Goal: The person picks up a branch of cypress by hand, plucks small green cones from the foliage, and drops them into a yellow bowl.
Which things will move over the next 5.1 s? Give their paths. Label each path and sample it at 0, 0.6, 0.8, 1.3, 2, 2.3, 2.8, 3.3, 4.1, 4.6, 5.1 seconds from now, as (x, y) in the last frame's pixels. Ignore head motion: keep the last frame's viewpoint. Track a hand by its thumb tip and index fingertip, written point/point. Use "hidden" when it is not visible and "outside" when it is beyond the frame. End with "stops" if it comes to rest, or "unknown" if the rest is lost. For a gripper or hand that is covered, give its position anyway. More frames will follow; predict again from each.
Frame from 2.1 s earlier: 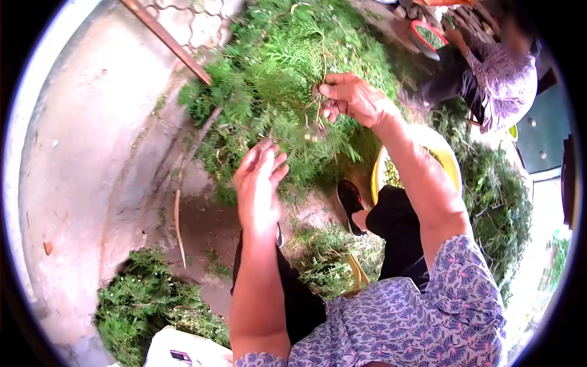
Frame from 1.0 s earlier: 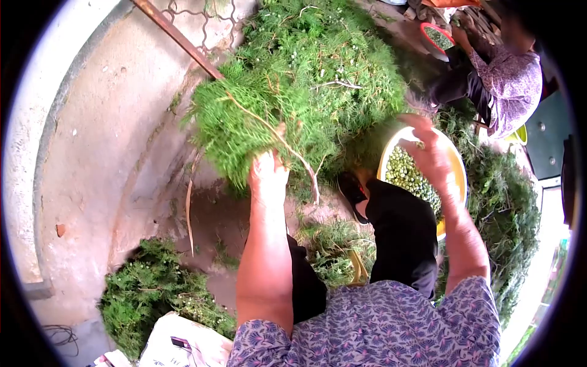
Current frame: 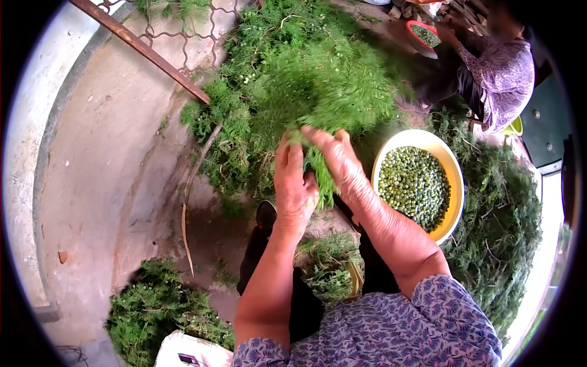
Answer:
bushy cypress branch: (316, 103) (281, 140) (270, 146) (255, 152) (306, 134) (396, 122) hidden hidden hidden hidden hidden
long forked cypress branch: hidden hidden hidden hidden hidden hidden hidden hidden (278, 152) (278, 148) (284, 106)
left hand: (312, 160)/(298, 134) (271, 148)/(275, 142) (255, 144)/(260, 140) (241, 147)/(245, 143) (211, 152)/(223, 143) (210, 156)/(220, 149) (183, 181)/(192, 176) (174, 202)/(181, 196) (177, 207)/(184, 197) (187, 198)/(193, 189) (199, 187)/(202, 182)
right hand: (307, 125)/(315, 131) (310, 173)/(297, 163) (299, 144)/(313, 138) (294, 186)/(287, 136) (315, 160)/(317, 147) (421, 141)/(408, 140) (515, 179)/(513, 172) (313, 180)/(310, 178) (298, 188)/(297, 183) (282, 167)/(277, 164) (296, 99)/(293, 90)

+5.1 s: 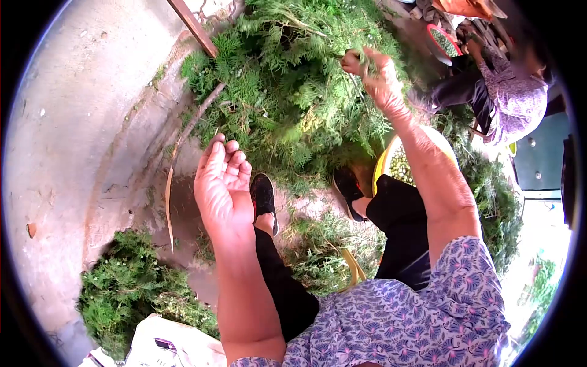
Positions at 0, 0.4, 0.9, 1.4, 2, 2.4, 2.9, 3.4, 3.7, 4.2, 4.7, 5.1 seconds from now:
long forked cypress branch: (326, 69) (352, 24) (346, 19) (347, 44) (369, 49) (363, 46) (328, 60) (300, 97) (306, 93) (348, 118) (337, 100) (361, 72)
left hand: (215, 145)/(220, 138) (235, 127)/(239, 122) (265, 111)/(269, 108) (348, 138)/(334, 120) (301, 137)/(300, 144) (288, 135)/(287, 136) (222, 111)/(218, 97) (162, 131)/(153, 124) (181, 126)/(166, 111) (302, 125)/(319, 101) (276, 108)/(275, 104) (254, 115)/(249, 102)
right hand: (352, 63)/(347, 54) outside (470, 43)/(451, 39) (448, 74)/(436, 73) (461, 86)/(449, 82) (459, 89)/(446, 85) (454, 87)/(444, 88) (444, 92)/(430, 94) (435, 87)/(420, 92) (371, 125)/(368, 101) (368, 104)/(364, 94) (366, 131)/(359, 112)

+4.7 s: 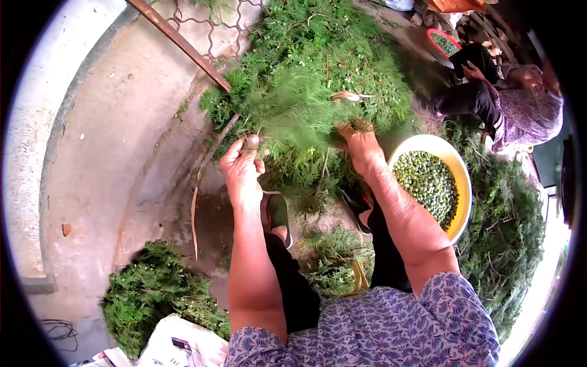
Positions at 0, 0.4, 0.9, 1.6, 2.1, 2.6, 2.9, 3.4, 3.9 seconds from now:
long forked cypress branch: (312, 124) (322, 98) (260, 137) (290, 150) (297, 171) (297, 172) (290, 149) (240, 140) (262, 144)
left hand: (255, 138)/(256, 134) (242, 144)/(240, 134) (246, 135)/(258, 132) (266, 161)/(271, 150) (263, 165)/(269, 159) (263, 163)/(269, 160) (255, 165)/(258, 152) (246, 151)/(241, 149) (255, 151)/(259, 152)
right hand: (337, 123)/(338, 115) (323, 148)/(312, 134) (293, 216)/(281, 204) (402, 102)/(401, 92) (359, 128)/(352, 117) (342, 137)/(338, 126) (378, 102)/(376, 96) (428, 138)/(427, 131) (376, 145)/(369, 138)

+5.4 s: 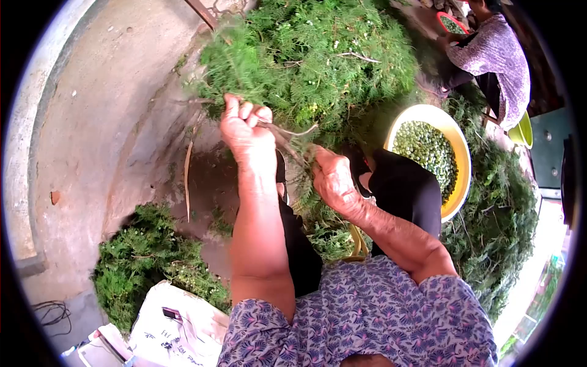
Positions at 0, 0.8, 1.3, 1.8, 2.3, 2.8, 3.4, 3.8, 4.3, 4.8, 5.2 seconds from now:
long forked cypress branch: (252, 110) (233, 116) (281, 81) (336, 86) (463, 115) (508, 182) hidden hidden hidden hidden hidden
left hand: (221, 96)/(235, 102) (196, 105)/(216, 109) (303, 97)/(297, 91) (331, 124)/(337, 108) (243, 99)/(241, 90) (227, 103)/(227, 97) (216, 101)/(220, 98) (223, 99)/(227, 95) (227, 102)/(232, 94) (227, 101)/(229, 97) (230, 99)/(234, 94)
right hand: (317, 164)/(310, 155) (361, 150)/(349, 145) (281, 99)/(286, 86) (352, 77)/(335, 76) (457, 136)/(459, 124) (524, 196)/(525, 192) (314, 161)/(311, 154) (311, 157)/(310, 151) (312, 144)/(312, 139) (311, 188)/(311, 190) (303, 160)/(305, 149)

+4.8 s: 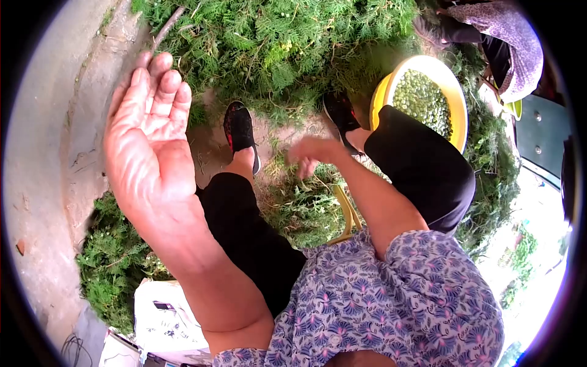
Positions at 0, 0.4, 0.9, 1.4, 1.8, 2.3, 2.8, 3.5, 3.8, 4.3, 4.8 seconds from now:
small cypress sprig with green cones: hidden hidden hidden (301, 68) (309, 14) outside outside (327, 25) (350, 54) (346, 56) (349, 83)
left hand: (138, 75)/(146, 60) (143, 69)/(153, 53) (147, 68)/(157, 49) (130, 79)/(146, 55) (137, 58)/(154, 47) (160, 14)/(167, 7) outside outside (339, 7)/outside outside (358, 10)/(357, 24)
right hand: (291, 157)/(291, 159) (275, 115)/(277, 99) (268, 94)/(263, 97) (318, 72)/(322, 75) (344, 3)/(338, 6) outside outside/(309, 30) (358, 30)/(338, 0) (409, 40)/outside outside outside/(355, 4)

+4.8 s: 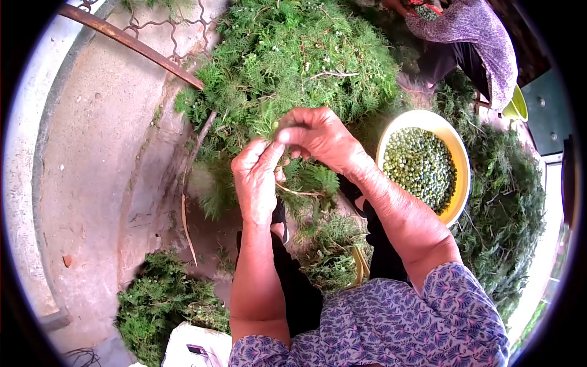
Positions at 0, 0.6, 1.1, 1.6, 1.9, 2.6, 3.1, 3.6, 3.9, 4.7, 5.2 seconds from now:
small cypress sprig with green cones: (280, 179) (298, 182) (301, 187) (351, 196) (399, 241) (354, 288) (359, 273) (350, 273) (353, 275) (357, 289) (358, 288)
left hand: (279, 141)/(280, 149) (279, 141)/(282, 146) (234, 138)/(245, 137) (274, 173)/(284, 169) (391, 244)/(391, 231) (341, 297)/(340, 288) (350, 276)/(353, 264) (344, 269)/(348, 267) (349, 274)/(349, 264) (349, 274)/(349, 271) (349, 272)/(349, 264)
right hand: (278, 135)/(279, 136) (283, 126)/(285, 133) (420, 128)/(416, 116) (377, 237)/(374, 204) (412, 252)/(408, 223) unknown

